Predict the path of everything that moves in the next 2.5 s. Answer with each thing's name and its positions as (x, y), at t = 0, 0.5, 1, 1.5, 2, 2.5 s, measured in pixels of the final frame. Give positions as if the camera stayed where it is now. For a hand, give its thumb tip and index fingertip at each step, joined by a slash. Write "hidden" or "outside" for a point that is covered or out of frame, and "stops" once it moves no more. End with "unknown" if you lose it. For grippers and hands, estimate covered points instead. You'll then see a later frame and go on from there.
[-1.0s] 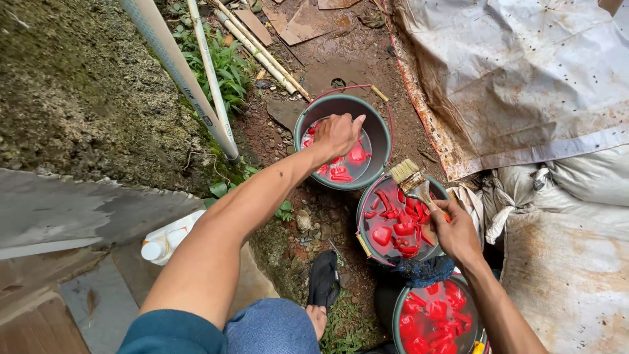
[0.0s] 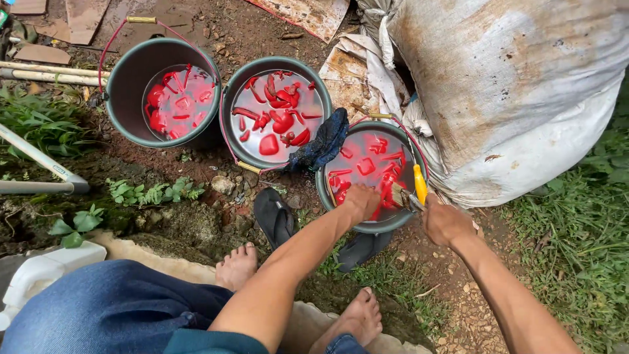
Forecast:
wooden-handled paintbrush: (409, 199) (389, 186) (363, 179) (362, 184) (365, 184) (361, 194)
left hand: (371, 201)/(370, 201) (336, 171)/(339, 165) (324, 173)/(329, 169) (328, 172)/(332, 166) (336, 181)/(333, 171) (339, 186)/(340, 173)
right hand: (424, 218)/(431, 213) (405, 200)/(404, 201) (370, 192)/(367, 191) (379, 196)/(373, 193) (387, 198)/(380, 193) (385, 203)/(375, 200)

